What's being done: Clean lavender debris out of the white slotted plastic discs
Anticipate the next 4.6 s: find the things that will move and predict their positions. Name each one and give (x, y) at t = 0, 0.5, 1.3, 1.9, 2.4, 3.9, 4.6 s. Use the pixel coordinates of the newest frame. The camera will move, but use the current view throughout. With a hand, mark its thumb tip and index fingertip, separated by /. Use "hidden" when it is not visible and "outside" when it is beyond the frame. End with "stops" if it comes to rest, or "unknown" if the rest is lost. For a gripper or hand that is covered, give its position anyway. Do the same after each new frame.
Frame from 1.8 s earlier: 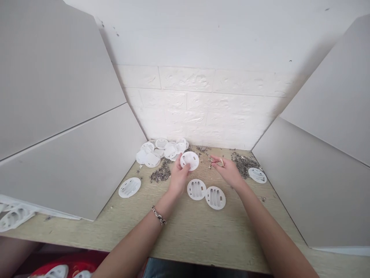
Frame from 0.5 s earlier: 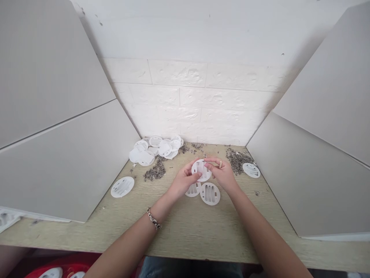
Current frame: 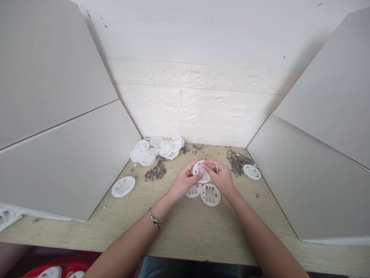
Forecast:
right hand: (204, 167)/(202, 164) (203, 165)/(205, 162) (204, 169)/(199, 167) (204, 170)/(199, 168) (204, 170)/(199, 167) (203, 171)/(201, 172) (204, 170)/(202, 171)

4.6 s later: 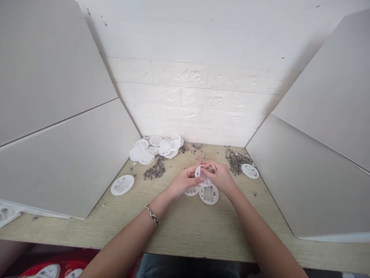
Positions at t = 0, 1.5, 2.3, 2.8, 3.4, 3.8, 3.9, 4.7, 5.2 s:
white slotted plastic disc: (202, 175) (204, 176) (201, 171) (201, 172) (201, 172) (200, 174) (200, 173) (199, 172) (186, 167)
thin wooden stick: (212, 169) (216, 166) (211, 168) (211, 170) (213, 172) (216, 166) (217, 165) stops
left hand: (204, 179)/(204, 163) (206, 181)/(205, 166) (205, 179)/(203, 160) (206, 179)/(203, 159) (205, 180)/(202, 159) (201, 170)/(199, 159) (203, 174)/(198, 160) (204, 176)/(199, 162) (187, 167)/(179, 155)
right hand: (203, 169)/(201, 170) (205, 158)/(210, 171) (204, 167)/(204, 170) (205, 168)/(204, 172) (206, 169)/(205, 173) (202, 166)/(209, 167) (204, 165)/(211, 165) (205, 164)/(211, 163) (206, 162)/(211, 162)

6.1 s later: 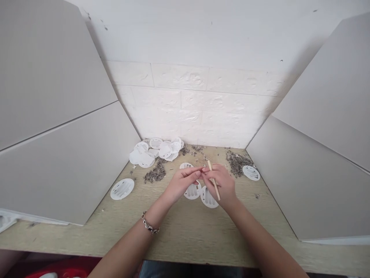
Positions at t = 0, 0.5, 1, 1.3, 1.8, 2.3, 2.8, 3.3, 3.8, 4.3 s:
thin wooden stick: (214, 180) (216, 176) (216, 187) (214, 186) (207, 195) (202, 206) (200, 208) (201, 207) (202, 208) (202, 212)
small metal clip: (202, 170) (202, 172) (199, 193) (193, 210) stops
left hand: (202, 172)/(205, 172) (202, 176)/(204, 178) (200, 199)/(201, 200) (192, 211)/(191, 219) (190, 210)/(193, 212) stops
right hand: (205, 177)/(204, 181) (205, 176)/(205, 177) (205, 188)/(206, 187) (205, 184)/(201, 185) (199, 192)/(201, 201) (195, 204)/(199, 212) (194, 206)/(200, 214) (195, 205)/(200, 212) (196, 207)/(199, 214) (195, 209)/(200, 215)

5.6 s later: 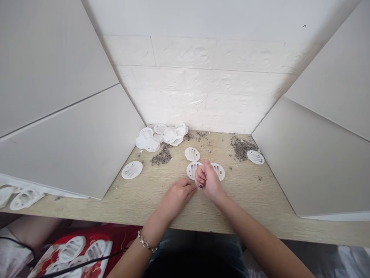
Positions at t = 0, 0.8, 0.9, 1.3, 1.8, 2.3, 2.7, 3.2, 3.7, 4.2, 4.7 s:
right hand: (203, 159)/(202, 175) (201, 161)/(199, 179) (201, 161)/(199, 179) (203, 160)/(202, 177) (202, 161)/(200, 178) (201, 165)/(199, 182) (210, 157)/(206, 175) (212, 158)/(208, 175) (210, 162)/(206, 178) stops

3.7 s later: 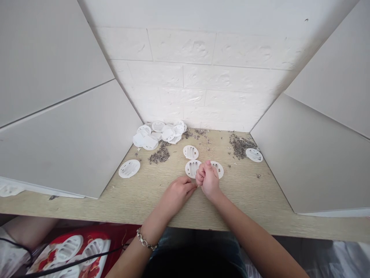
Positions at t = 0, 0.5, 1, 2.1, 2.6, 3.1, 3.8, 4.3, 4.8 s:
right hand: (209, 160)/(205, 177) (208, 161)/(204, 177) (208, 161)/(204, 177) (204, 161)/(201, 177) (195, 160)/(195, 176) (201, 157)/(200, 173) (212, 156)/(207, 173) (213, 158)/(207, 174) (200, 161)/(199, 177)

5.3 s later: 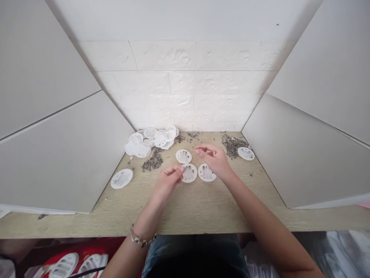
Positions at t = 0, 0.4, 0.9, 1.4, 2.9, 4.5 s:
thin wooden stick: (208, 152) (210, 160) hidden hidden hidden (217, 156)
small metal clip: (185, 167) (199, 153) stops
left hand: (188, 169)/(186, 173) (200, 149)/(198, 152) (199, 152)/(200, 153) (199, 155)/(200, 155) (200, 153)/(199, 156) (199, 154)/(200, 152)
right hand: (196, 152)/(195, 152) (200, 155)/(197, 150) (203, 155)/(198, 151) (205, 156)/(198, 150) (202, 152)/(200, 154) (203, 150)/(199, 154)

